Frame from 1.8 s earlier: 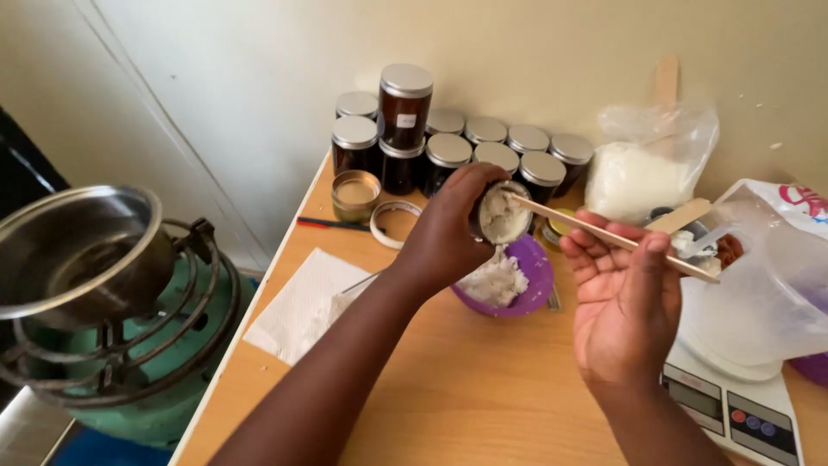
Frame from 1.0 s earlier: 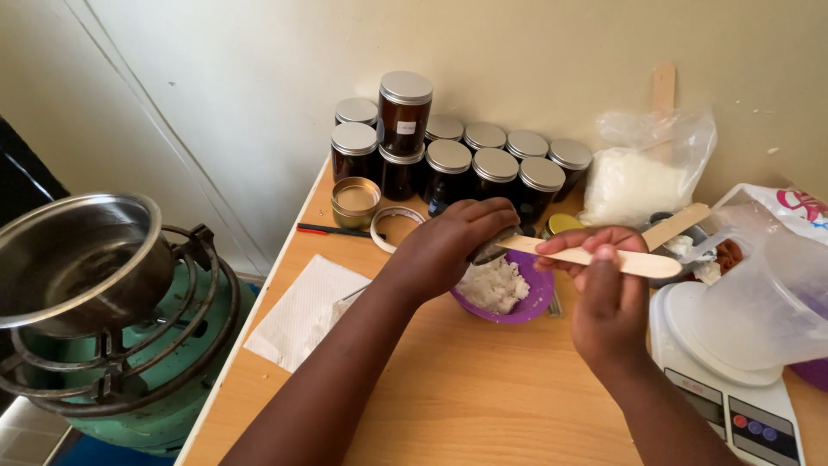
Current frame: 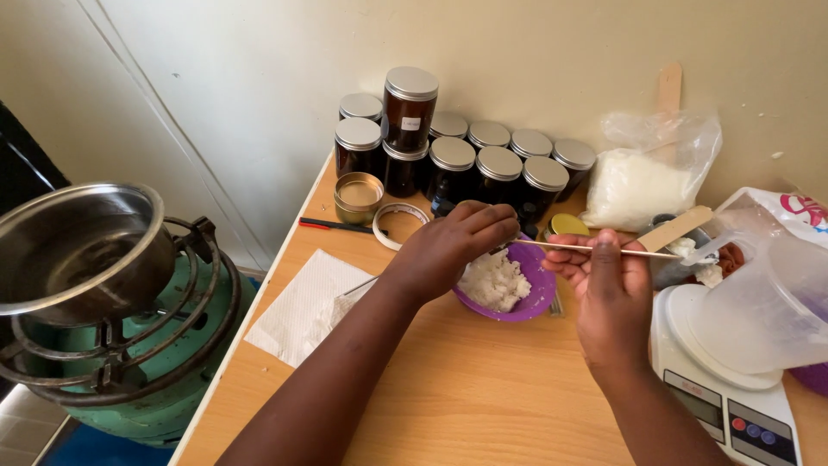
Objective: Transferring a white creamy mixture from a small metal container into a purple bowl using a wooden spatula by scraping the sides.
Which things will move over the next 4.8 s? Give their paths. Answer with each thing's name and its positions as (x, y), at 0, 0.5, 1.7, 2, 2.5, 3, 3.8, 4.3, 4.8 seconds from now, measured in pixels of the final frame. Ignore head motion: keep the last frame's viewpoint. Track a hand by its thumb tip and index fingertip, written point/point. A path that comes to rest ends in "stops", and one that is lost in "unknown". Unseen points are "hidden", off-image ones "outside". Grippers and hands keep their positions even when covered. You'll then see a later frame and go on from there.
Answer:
small round metal tin: (492, 245) (490, 238) (505, 245) (503, 243) (493, 235) (494, 225) (498, 233) (491, 225) (491, 235)
flat wooden spatula: (593, 249) (594, 263) (602, 263) (604, 256) (587, 262) (610, 249) (534, 292) (520, 285) (561, 268)
left hand: (466, 235)/(519, 225) (471, 232)/(511, 212) (487, 244)/(533, 220) (482, 240)/(528, 217) (473, 245)/(508, 210) (496, 250)/(496, 193) (478, 241)/(510, 204) (476, 234)/(500, 194) (477, 245)/(512, 203)
right hand: (608, 235)/(590, 240) (605, 254)/(602, 249) (607, 254)/(601, 255) (601, 249)/(594, 248) (590, 249)/(587, 257) (637, 248)/(630, 245) (532, 318)/(506, 274) (526, 324)/(491, 295) (543, 278)/(549, 272)

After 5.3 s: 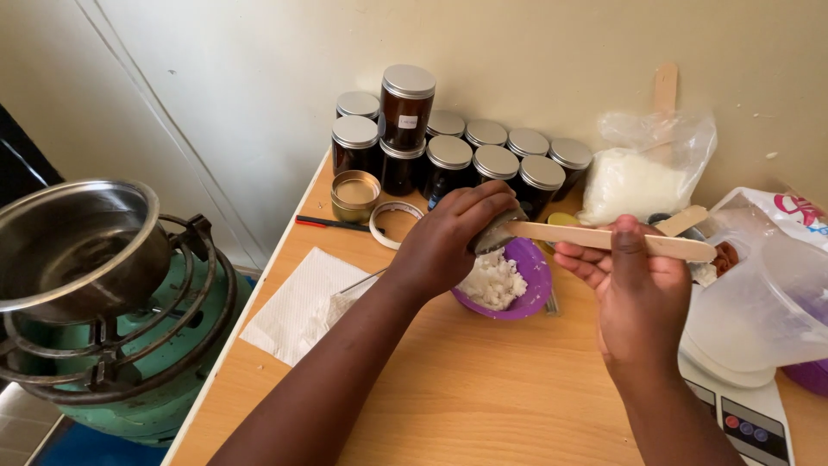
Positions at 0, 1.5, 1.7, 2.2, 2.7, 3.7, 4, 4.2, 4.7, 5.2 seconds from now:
small round metal tin: (493, 230) (493, 234) (480, 225) (482, 223) (486, 215) (514, 378) (506, 381) stops
flat wooden spatula: (605, 241) (553, 273) (574, 263) (613, 259) (591, 253) (541, 260) (525, 259) (505, 270) (478, 271) (440, 265)
flat wooden spatula: (671, 227) (671, 227) (671, 227) (671, 227) (671, 227) (671, 227) (671, 227) (671, 227) (671, 227) (647, 234)
left hand: (467, 234)/(514, 200) (474, 237)/(514, 206) (449, 237)/(492, 194) (456, 245)/(489, 191) (465, 241)/(491, 185) (499, 433)/(524, 337) (531, 290)/(489, 252) (543, 266)/(500, 233) (508, 244)/(499, 227) (457, 233)/(453, 224)
right hand: (627, 221)/(609, 229) (549, 280)/(549, 267) (575, 269)/(570, 260) (625, 250)/(621, 247) (587, 243)/(583, 244) (544, 259)/(548, 251) (546, 264)/(532, 239) (593, 246)/(581, 215) (624, 268)/(615, 232) (679, 230)/(665, 193)

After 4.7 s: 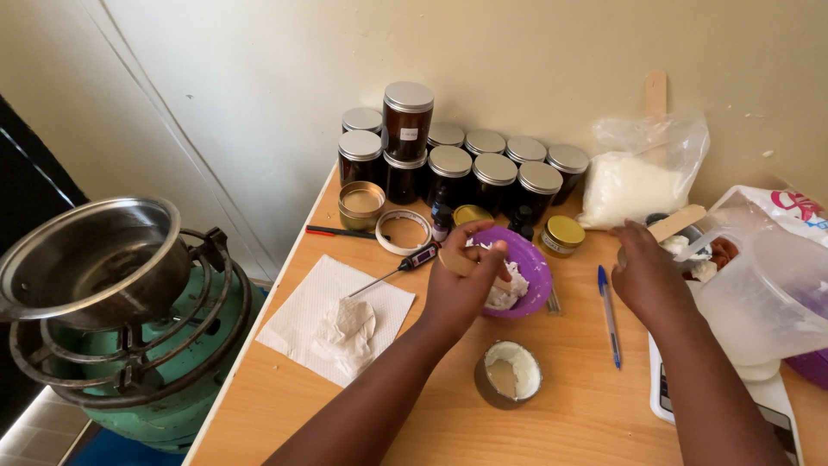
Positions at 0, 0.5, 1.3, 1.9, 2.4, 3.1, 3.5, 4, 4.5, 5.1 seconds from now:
flat wooden spatula: (476, 269) (440, 265) (436, 248) (440, 255) (440, 258) (442, 256) (448, 256) (445, 257) (441, 255) (446, 260)
flat wooden spatula: (669, 227) (638, 233) (594, 243) (566, 253) (545, 257) (574, 252) (558, 254) (565, 253) (583, 248) (563, 257)
left hand: (502, 243)/(494, 228) (455, 235)/(452, 226) (443, 212)/(442, 224) (422, 214)/(443, 234) (426, 220)/(445, 242) (427, 216)/(445, 240) (427, 218)/(455, 234) (425, 217)/(448, 237) (426, 219)/(445, 238) (424, 225)/(457, 243)
right hand: (621, 266)/(612, 231) (667, 225)/(653, 191) (625, 219)/(609, 213) (583, 238)/(552, 249) (558, 244)/(523, 253) (594, 236)/(557, 245) (577, 243)/(553, 246) (581, 239)/(543, 248) (605, 230)/(568, 240) (587, 240)/(560, 243)

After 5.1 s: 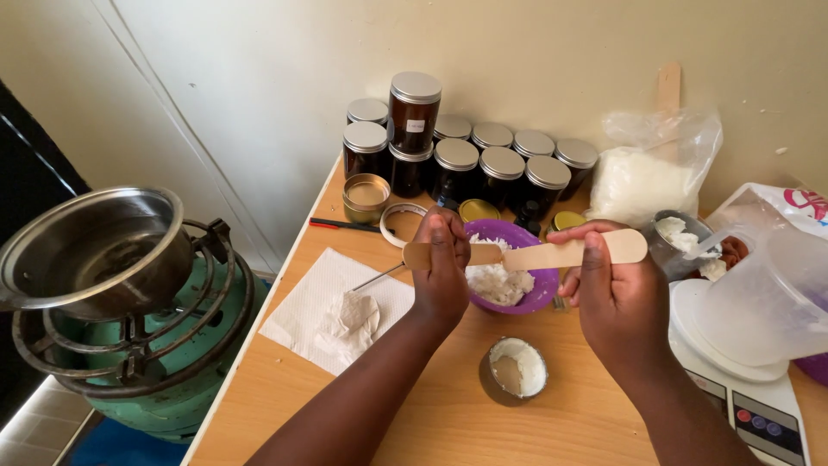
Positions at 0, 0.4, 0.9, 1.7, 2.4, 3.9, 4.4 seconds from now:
flat wooden spatula: (454, 255) (450, 248) (445, 248) (463, 257) (436, 241) (459, 237) (458, 237)
flat wooden spatula: (574, 254) (575, 255) (580, 259) (556, 268) (563, 265) (607, 250) (616, 246)
left hand: (432, 219)/(465, 238) (411, 212)/(447, 226) (422, 211)/(449, 229) (452, 220)/(474, 245) (399, 203)/(425, 224) (458, 189)/(482, 212) (464, 188)/(481, 221)
right hand: (601, 237)/(572, 239) (596, 240)/(569, 239) (598, 248)/(563, 250) (565, 289)/(540, 272) (587, 258)/(565, 258) (642, 224)/(616, 234) (657, 214)/(629, 229)

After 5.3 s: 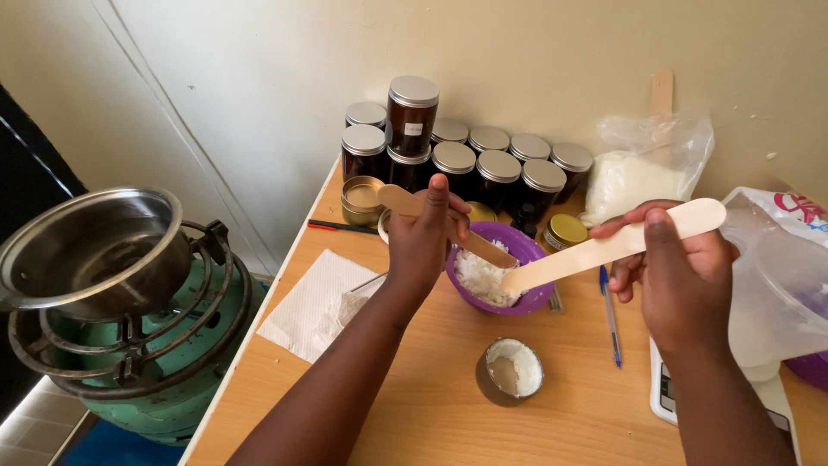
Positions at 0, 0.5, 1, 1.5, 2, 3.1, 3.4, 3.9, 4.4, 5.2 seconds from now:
flat wooden spatula: (448, 225) (437, 220) (441, 223) (448, 231) (470, 244) (472, 254) (459, 244) (447, 248) (453, 254) (470, 266)
flat wooden spatula: (613, 247) (617, 245) (608, 237) (589, 251) (606, 247) (615, 236) (590, 246) (617, 243) (615, 269) (598, 252)
left hand: (437, 175)/(467, 215) (418, 167)/(453, 204) (437, 168)/(462, 212) (413, 182)/(462, 205) (427, 217)/(485, 220) (440, 216)/(487, 237) (411, 209)/(470, 219) (432, 208)/(453, 229) (459, 230)/(449, 262) (489, 246)/(468, 281)
right hand: (656, 214)/(627, 230) (659, 212)/(632, 227) (642, 216)/(619, 226) (612, 235)/(593, 256) (640, 224)/(607, 250) (665, 209)/(620, 236) (622, 226)/(588, 249) (651, 219)/(613, 246) (656, 231)/(616, 267) (615, 226)/(596, 241)

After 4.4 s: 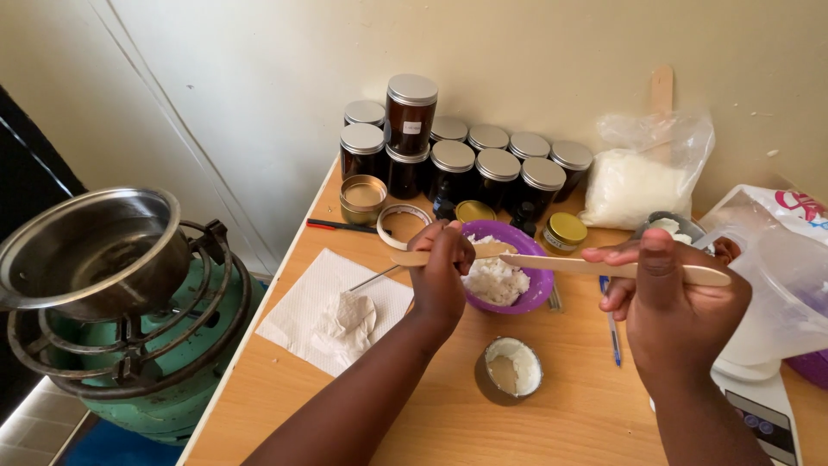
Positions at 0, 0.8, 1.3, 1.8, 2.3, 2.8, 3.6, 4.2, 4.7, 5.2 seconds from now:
flat wooden spatula: (452, 254) (468, 266) (461, 260) (478, 274) (474, 274) (470, 271) (472, 268) (468, 238) (470, 231) (526, 249)
flat wooden spatula: (613, 268) (597, 251) (589, 258) (610, 240) (616, 233) (598, 245) (654, 233) (659, 231) (655, 242) (648, 245)
left hand: (457, 229)/(447, 262) (487, 246)/(466, 281) (479, 239)/(464, 275) (505, 262)/(471, 285) (509, 264)/(476, 289) (499, 253)/(474, 283) (499, 245)/(475, 280) (497, 222)/(479, 225) (501, 219)/(485, 210) (558, 244)/(537, 213)
right hand: (655, 230)/(614, 266) (614, 225)/(594, 240) (604, 238)/(590, 244) (651, 232)/(645, 224) (661, 210)/(654, 215) (627, 230)/(606, 232) (623, 221)/(633, 223) (634, 256)/(630, 233) (582, 275)/(641, 220) (531, 240)/(528, 233)

